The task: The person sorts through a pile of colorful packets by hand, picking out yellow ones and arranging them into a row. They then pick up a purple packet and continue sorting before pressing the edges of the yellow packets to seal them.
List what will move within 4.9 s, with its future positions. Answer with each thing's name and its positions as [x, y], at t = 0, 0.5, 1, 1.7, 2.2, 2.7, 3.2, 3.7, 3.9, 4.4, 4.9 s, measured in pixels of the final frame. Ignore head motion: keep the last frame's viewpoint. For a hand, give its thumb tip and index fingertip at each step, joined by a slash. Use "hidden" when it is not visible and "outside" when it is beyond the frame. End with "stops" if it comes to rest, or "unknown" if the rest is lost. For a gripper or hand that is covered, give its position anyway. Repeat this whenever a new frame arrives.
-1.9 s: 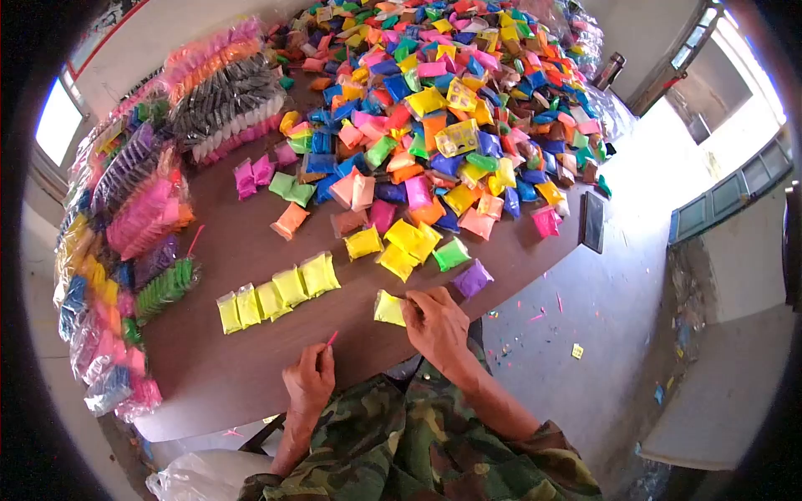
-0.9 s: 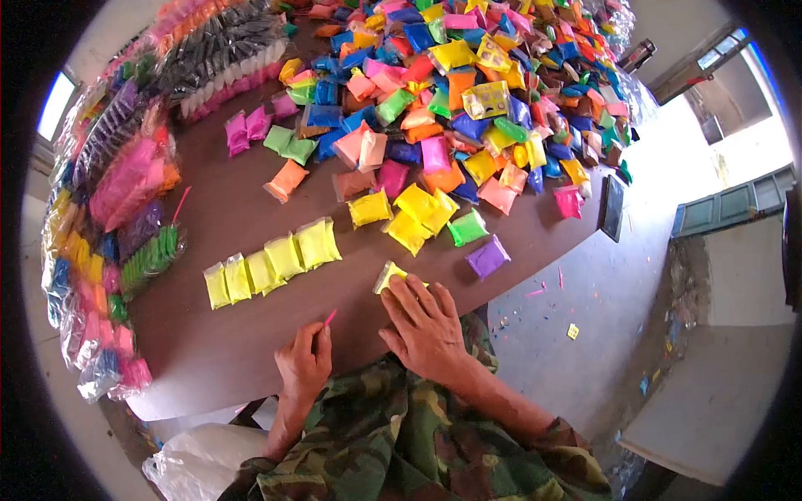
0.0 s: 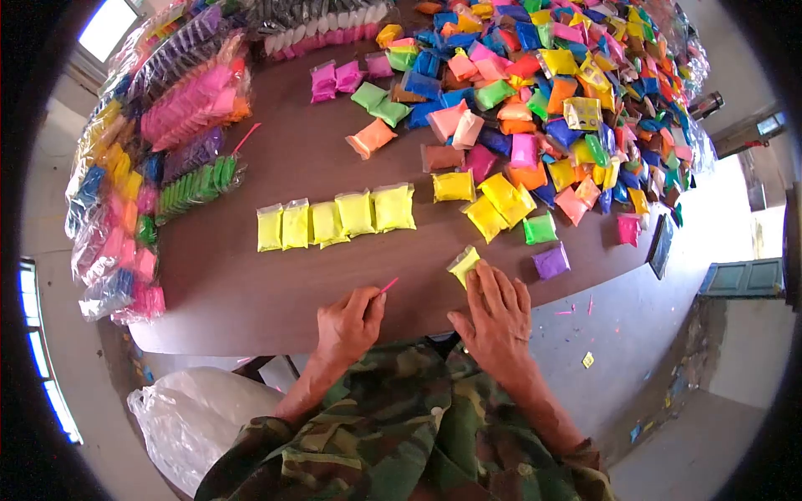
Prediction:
pale yellow packet: [466, 266] [466, 267] [453, 248] [434, 203] stops
bright yellow packet: [559, 63] [559, 63] [559, 63] [559, 63] [559, 63] [559, 63] [559, 63] [559, 63] [559, 63] [520, 70] [473, 236]
bright yellow packet: [454, 187] [454, 187] [454, 187] [454, 187] [473, 174] [487, 169] [487, 178] stops
right hand: [458, 316]/[474, 273] [462, 306]/[468, 273] [448, 274]/[454, 249] [445, 235]/[444, 205] [482, 195]/[466, 171] [496, 189]/[488, 165] [440, 242]/[436, 215] [484, 161]/[480, 145] [524, 96]/[523, 89] [524, 78]/[528, 65] [490, 229]/[483, 229]

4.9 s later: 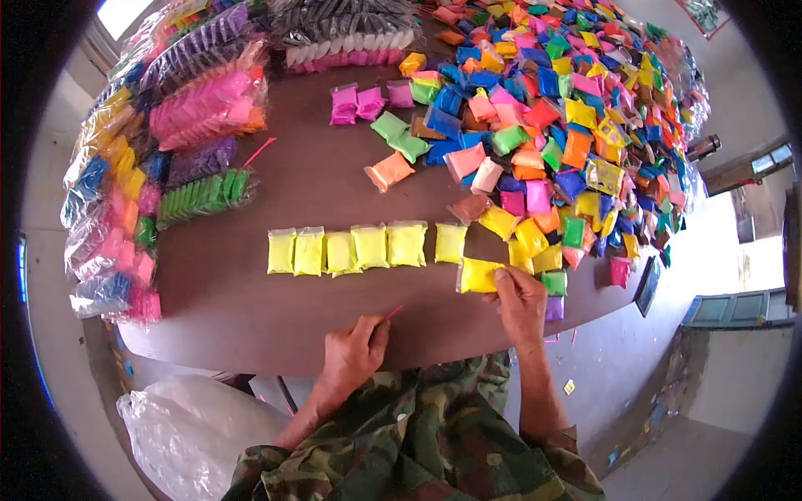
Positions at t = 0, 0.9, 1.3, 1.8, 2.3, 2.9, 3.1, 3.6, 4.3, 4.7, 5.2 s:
small pink stick: [393, 313] [395, 312] [391, 314] [459, 325] [494, 312] [494, 311] [492, 311] [494, 310] [496, 310] [499, 308] [491, 308]
bright yellow packet: [480, 276] [550, 236] stops
yellow packet: hidden hidden hidden hidden hidden hidden hidden hidden [626, 161] [630, 204] [631, 231]
left hand: [385, 325]/[381, 322] [386, 323]/[381, 323] [385, 324]/[381, 323] [450, 334]/[450, 333] [484, 318]/[486, 316] [488, 315]/[491, 310] [487, 315]/[489, 310] [488, 311]/[488, 311] [491, 315]/[494, 309] [491, 313]/[494, 308] [483, 314]/[488, 310]
right hand: [498, 271]/[490, 270] [569, 278]/[580, 258] [598, 293]/[603, 284] [597, 291]/[602, 283] [597, 290]/[603, 283] [671, 269]/[674, 261] [686, 243]/[680, 242] [667, 192]/[668, 193] [643, 170]/[647, 158] [646, 217]/[652, 207] [653, 239]/[654, 229]

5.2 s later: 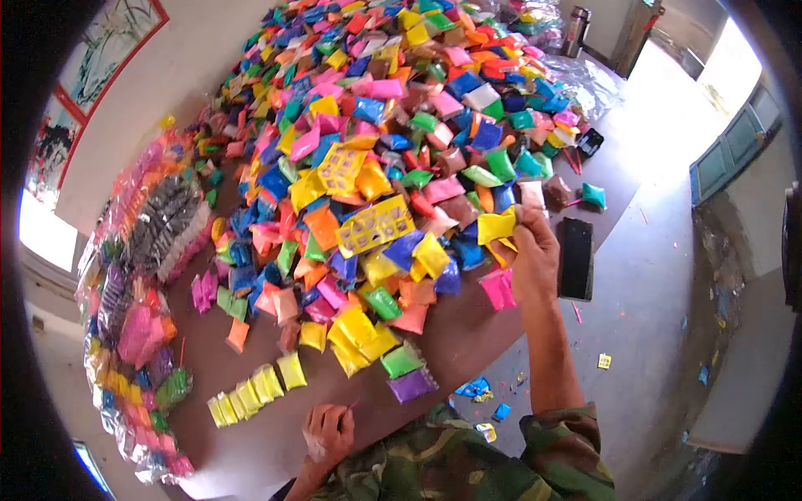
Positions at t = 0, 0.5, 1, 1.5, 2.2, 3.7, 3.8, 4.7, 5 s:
yellow packet: [496, 225] [424, 308] [411, 313] [405, 327] stops
bright yellow packet: hidden hidden hidden hidden [560, 134] hidden hidden [429, 219] [395, 302]
right hand: [516, 223]/[510, 210] [426, 328]/[426, 317] [401, 345]/[400, 328] [422, 340]/[424, 324] [559, 193]/[560, 187] unknown

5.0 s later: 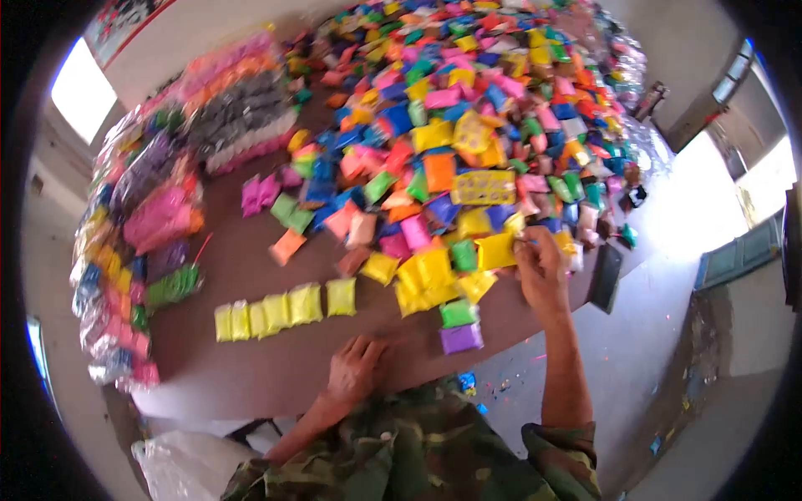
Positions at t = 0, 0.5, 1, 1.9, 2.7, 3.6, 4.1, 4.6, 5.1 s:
bright yellow packet: [496, 250] [449, 296] [438, 248] stops
left hand: [388, 351]/[382, 350] [372, 367]/[367, 364] [370, 368]/[368, 364] [374, 365]/[371, 366] [376, 364]/[371, 361] [377, 363]/[373, 360] [377, 362]/[373, 361] [375, 363]/[370, 361] [414, 404]/[420, 392]
right hand: [517, 243]/[518, 237] [471, 278]/[471, 272] [458, 241]/[459, 235] [486, 261]/[498, 245] [519, 286]/[524, 277] [521, 284]/[523, 278] [522, 282]/[524, 276] [525, 278]/[524, 274] [529, 277]/[523, 278]

